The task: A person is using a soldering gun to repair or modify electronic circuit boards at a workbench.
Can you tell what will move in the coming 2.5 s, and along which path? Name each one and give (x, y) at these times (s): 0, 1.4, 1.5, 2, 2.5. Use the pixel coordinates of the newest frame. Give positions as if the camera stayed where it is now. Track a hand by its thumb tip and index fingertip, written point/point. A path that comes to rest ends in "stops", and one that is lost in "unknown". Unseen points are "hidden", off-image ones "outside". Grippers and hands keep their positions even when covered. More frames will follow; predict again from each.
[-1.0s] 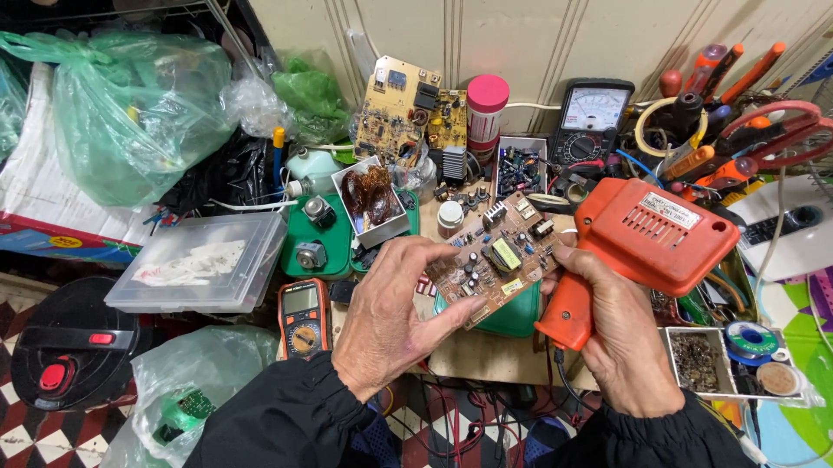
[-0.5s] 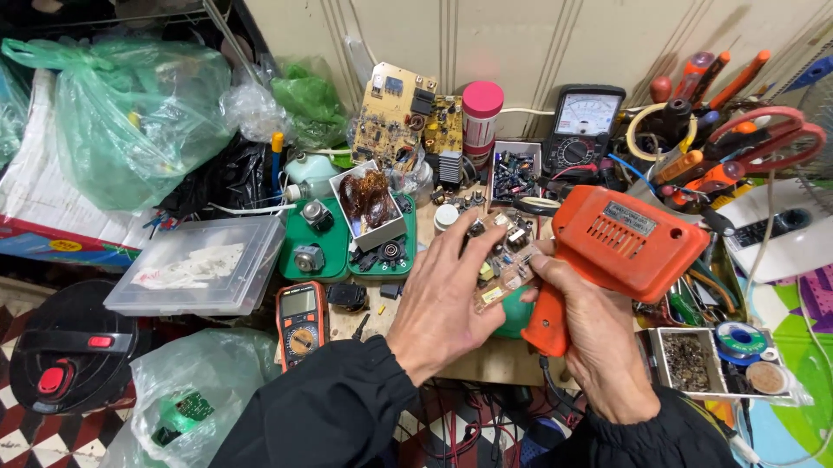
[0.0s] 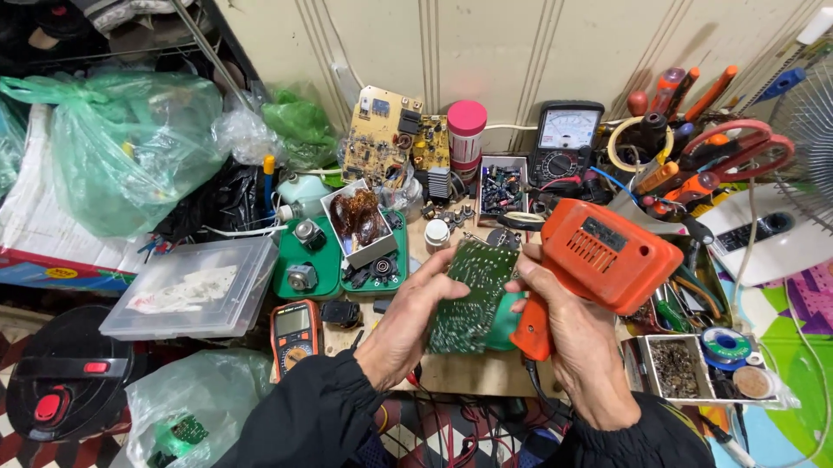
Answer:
orange soldering gun: (599, 264) (589, 273) (595, 277) (614, 296) (602, 289)
small brown circuit board with green underside: (472, 296) (460, 298) (461, 288) (469, 277) (469, 299)
left hand: (462, 289)/(466, 250) (448, 291)/(456, 258) (446, 295)/(452, 257) (443, 290)/(458, 255) (450, 297)/(459, 258)
right hand: (525, 261)/(528, 240) (510, 273)/(510, 259) (512, 275)/(513, 257) (524, 281)/(524, 264) (517, 279)/(519, 268)

